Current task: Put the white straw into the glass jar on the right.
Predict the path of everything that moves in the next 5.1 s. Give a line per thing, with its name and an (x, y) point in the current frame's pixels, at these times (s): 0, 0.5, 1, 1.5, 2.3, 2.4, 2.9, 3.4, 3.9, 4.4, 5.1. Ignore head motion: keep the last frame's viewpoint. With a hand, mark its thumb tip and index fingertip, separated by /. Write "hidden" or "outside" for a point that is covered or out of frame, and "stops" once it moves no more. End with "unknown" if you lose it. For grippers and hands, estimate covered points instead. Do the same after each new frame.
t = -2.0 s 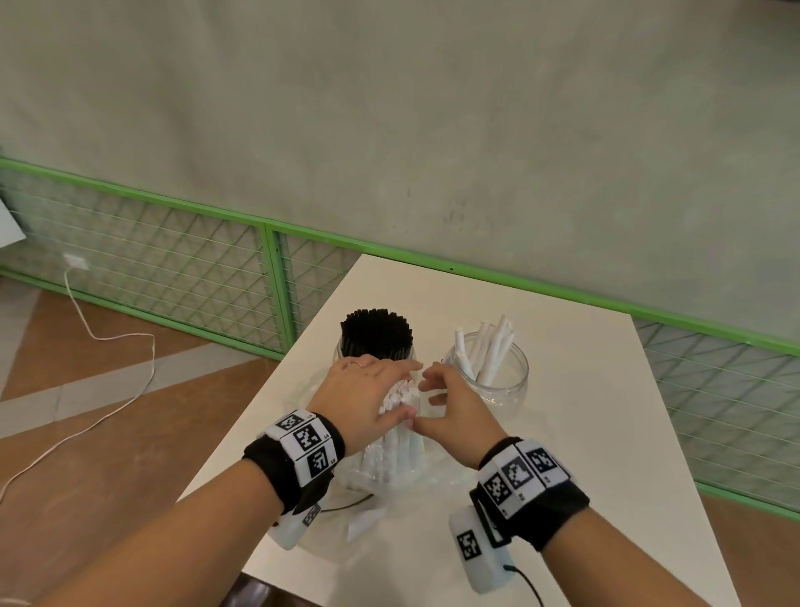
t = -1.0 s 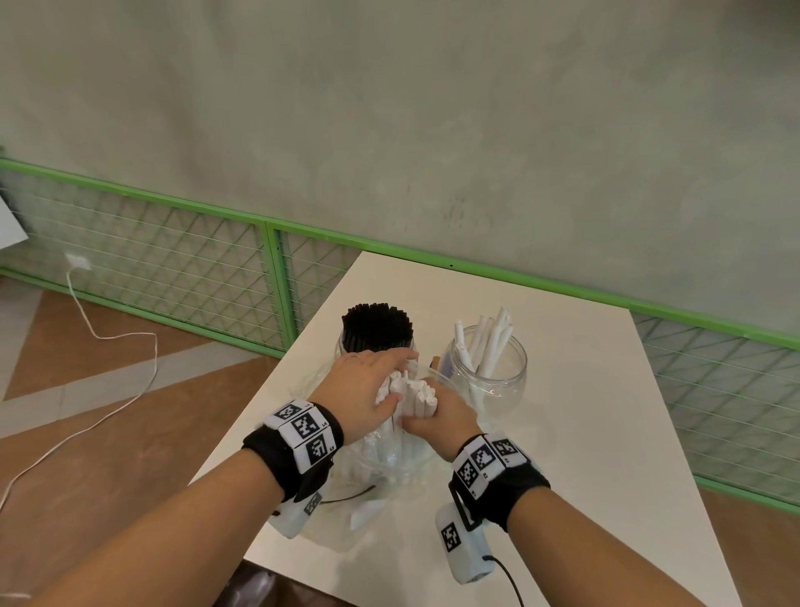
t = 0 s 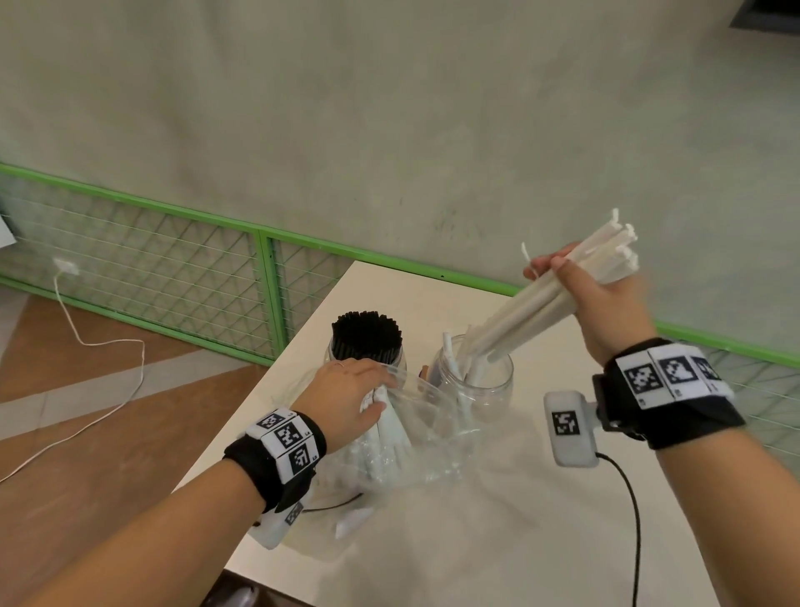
clear plastic bag: (406, 444) (407, 440) (409, 437) (404, 436) (404, 436) (405, 438) (404, 438) (390, 447) (381, 467) (378, 469) (391, 460)
handful of white wrapped straws: (548, 298) (486, 354) hidden hidden hidden hidden hidden hidden hidden hidden hidden
left hand: (381, 401)/(394, 388) (382, 402)/(394, 390) (383, 401)/(394, 388) (382, 400)/(395, 388) (383, 401)/(395, 388) (384, 402)/(395, 389) (383, 400)/(395, 384) (383, 401)/(383, 368) (385, 412)/(383, 381) stops
right hand: (555, 261)/(552, 260) (480, 340)/(500, 350) (458, 353)/(488, 309) (445, 348)/(448, 321) (491, 338)/(489, 307) (489, 336)/(489, 308) (474, 330)/(482, 298) (447, 442)/(434, 445) (408, 497)/(412, 423) (367, 443)/(373, 404) (406, 393)/(406, 387)

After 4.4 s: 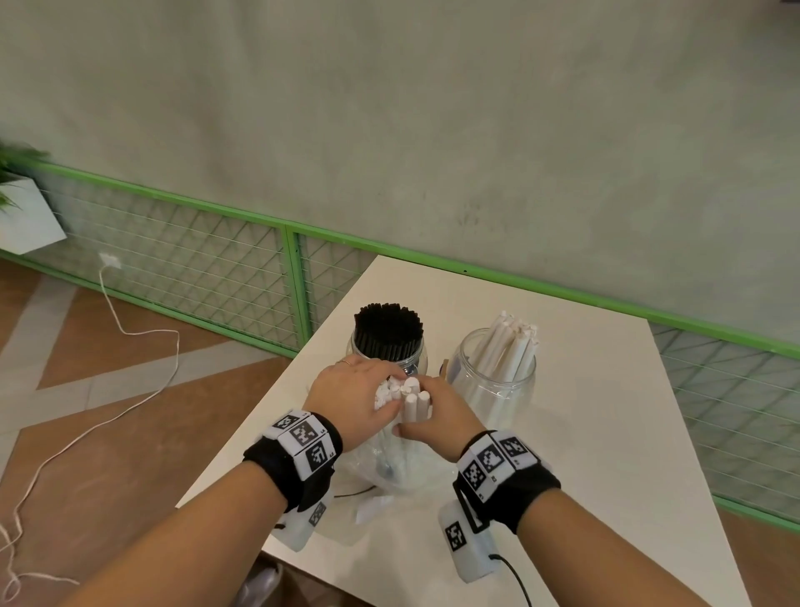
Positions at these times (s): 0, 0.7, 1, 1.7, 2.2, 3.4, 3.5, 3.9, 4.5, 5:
clear plastic bag: (398, 457) (410, 449) (421, 440) (423, 439) (423, 438) (423, 437) (423, 436) (398, 450) (394, 453) (405, 448)
handful of white wrapped straws: hidden (441, 399) (519, 323) (502, 328) hidden hidden hidden hidden hidden hidden
handful of white wrapped straws: hidden hidden hidden hidden hidden hidden hidden hidden (421, 409) (435, 389)
left hand: (401, 400)/(404, 378) (395, 395)/(402, 377) (396, 393)/(401, 379) (398, 395)/(401, 382) (396, 396)/(400, 383) (398, 393)/(401, 382) (397, 393)/(402, 381) (402, 402)/(400, 356) (395, 398)/(397, 388) (398, 394)/(401, 382)
right hand: (387, 431)/(393, 394) (426, 384)/(427, 378) (534, 280)/(534, 280) (492, 306)/(504, 297) (506, 300)/(521, 281) (487, 321)/(504, 292) (487, 315)/(504, 286) (393, 424)/(393, 379) (404, 410)/(402, 391) (415, 366)/(416, 372)

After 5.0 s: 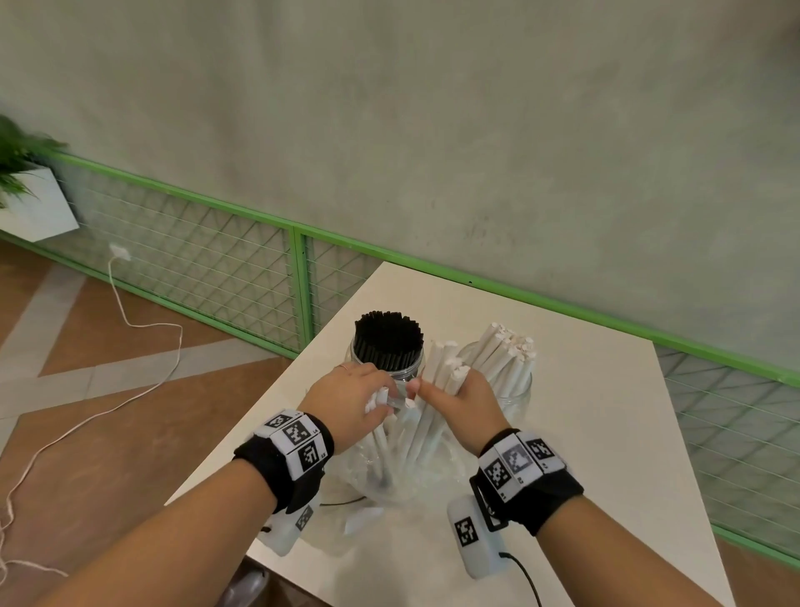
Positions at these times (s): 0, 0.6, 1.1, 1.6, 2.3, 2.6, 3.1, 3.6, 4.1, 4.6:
clear plastic bag: (398, 461) (417, 449) (418, 449) (418, 447) (416, 451) (416, 453) (381, 464) (378, 460) (384, 459) (409, 448)
bunch of white wrapped straws: (380, 441) (394, 431) (390, 430) (388, 428) (388, 429) (388, 432) (375, 430) (368, 420) (368, 434) (373, 428)
handful of white wrapped straws: (431, 403) (555, 313) (498, 365) hidden hidden hidden hidden hidden hidden hidden
handful of white wrapped straws: hidden hidden hidden hidden hidden hidden hidden hidden (420, 404) (552, 314)
left hand: (393, 405)/(397, 393) (394, 401)/(396, 392) (392, 400)/(396, 392) (391, 399)/(395, 389) (391, 399)/(396, 390) (391, 399)/(396, 388) (381, 405)/(368, 372) (380, 405)/(383, 374) (371, 399)/(367, 381) (370, 393)/(367, 377)
right hand: (413, 378)/(413, 384) (559, 282)/(566, 273) (503, 325)/(527, 305) (499, 369)/(494, 356) (462, 426)/(464, 411) (468, 412)/(468, 399) (387, 403)/(386, 388) (358, 429)/(360, 399) (391, 398)/(396, 391) (563, 265)/(570, 271)

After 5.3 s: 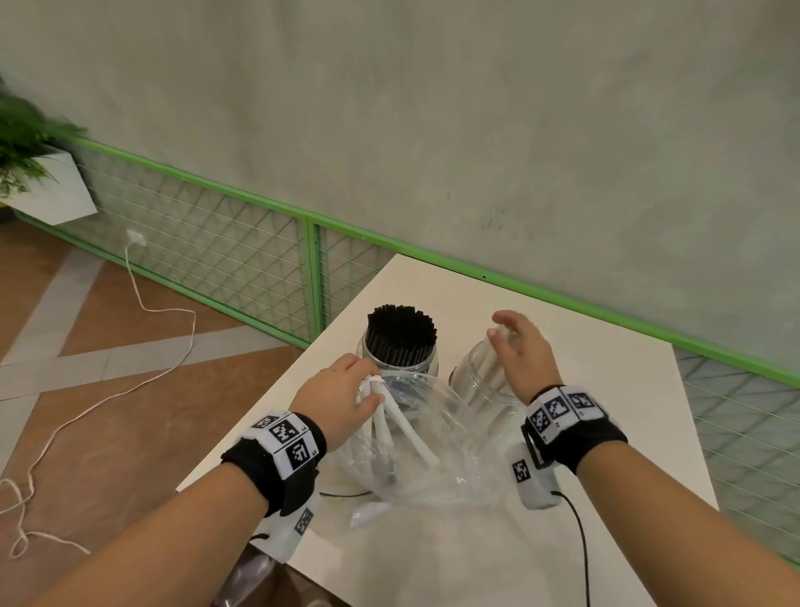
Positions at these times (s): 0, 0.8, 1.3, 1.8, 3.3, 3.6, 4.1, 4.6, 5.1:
clear plastic bag: (418, 446) (421, 443) (422, 440) (426, 444) (418, 444) (394, 451) (383, 461) (385, 460) (414, 457)
bunch of white wrapped straws: (381, 422) (384, 418) (385, 416) (385, 415) (382, 420) (377, 417) (364, 416) (359, 412) (365, 421)
handful of white wrapped straws: hidden hidden hidden hidden hidden hidden hidden (412, 399) (568, 314)
left hand: (382, 391)/(379, 374) (382, 388)/(379, 373) (383, 387)/(379, 372) (383, 387)/(380, 372) (381, 390)/(380, 372) (382, 395)/(381, 363) (374, 407)/(386, 378) (372, 395)/(383, 381) (372, 391)/(382, 381)
right hand: (492, 329)/(495, 314) (483, 346)/(488, 328) (475, 326)/(483, 302) (473, 323)/(477, 313) (496, 325)/(503, 312) (385, 423)/(387, 402) (355, 427)/(360, 404) (386, 401)/(384, 395) (574, 270)/(577, 274)

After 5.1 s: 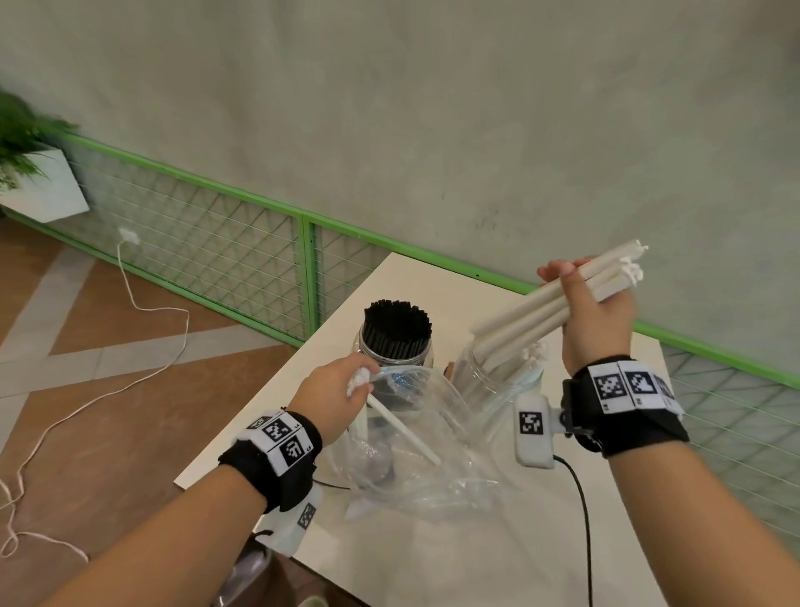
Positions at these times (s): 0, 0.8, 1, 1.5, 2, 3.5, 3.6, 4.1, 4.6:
clear plastic bag: (410, 446) (410, 445) (412, 446) (413, 447) (413, 442) (378, 449) (384, 450) (376, 447) (367, 452)
left hand: (369, 382)/(379, 372) (369, 381)/(378, 371) (369, 380)/(378, 370) (369, 379)/(377, 368) (369, 377)/(378, 366) (367, 379)/(374, 364) (369, 378)/(375, 364) (375, 364)/(377, 357) (371, 392)/(376, 367)
right hand: (563, 263)/(566, 266) (481, 317)/(496, 296) (486, 323)/(491, 309) (475, 332)/(496, 298) (493, 329)/(501, 307) (400, 387)/(400, 398) (401, 369)/(399, 378) (354, 427)/(357, 375) (348, 393)/(348, 383)

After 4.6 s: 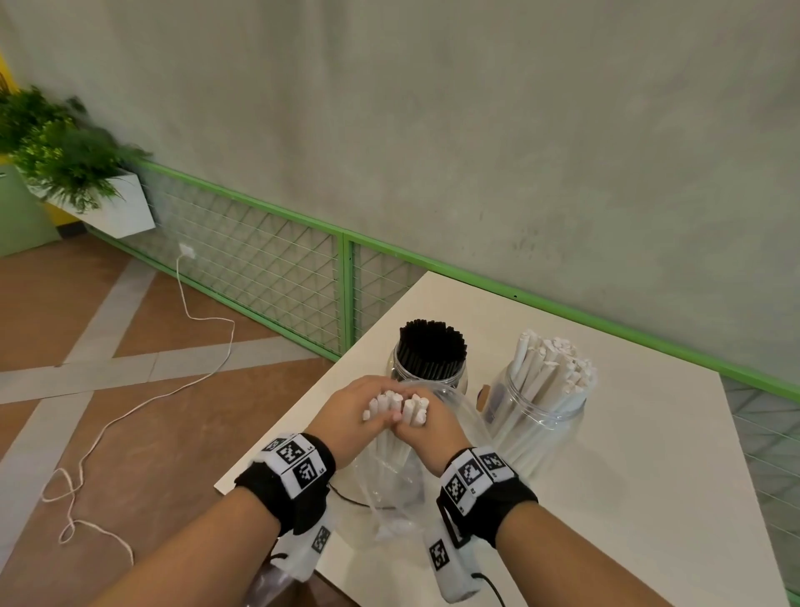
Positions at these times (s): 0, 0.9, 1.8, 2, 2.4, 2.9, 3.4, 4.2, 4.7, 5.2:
clear plastic bag: (398, 473) (440, 468) (442, 471) (439, 468) (417, 464) (408, 472) (438, 460) (471, 464) stops
bunch of white wrapped straws: (381, 423) (388, 415) (388, 413) (382, 408) (387, 421) (427, 406) (495, 446) (631, 327) (607, 331) (579, 338)
handful of white wrapped straws: (414, 417) (583, 327) hidden hidden hidden hidden hidden hidden hidden hidden
left hand: (403, 412)/(410, 388) (396, 390)/(403, 387) (396, 391)/(403, 387) (394, 401)/(395, 363) (364, 362)/(392, 364) (382, 417)/(400, 393) (401, 416)/(414, 394) (520, 432)/(533, 390) (499, 429)/(533, 389) (499, 425)/(531, 390)
right hand: (381, 412)/(381, 402) (599, 282)/(593, 283) (509, 372)/(523, 332) (483, 352)/(482, 331) (358, 446)/(367, 409) (410, 393)/(410, 394) (475, 435)/(482, 426) (644, 288)/(640, 294) (617, 284)/(621, 288) (577, 300)/(582, 305)

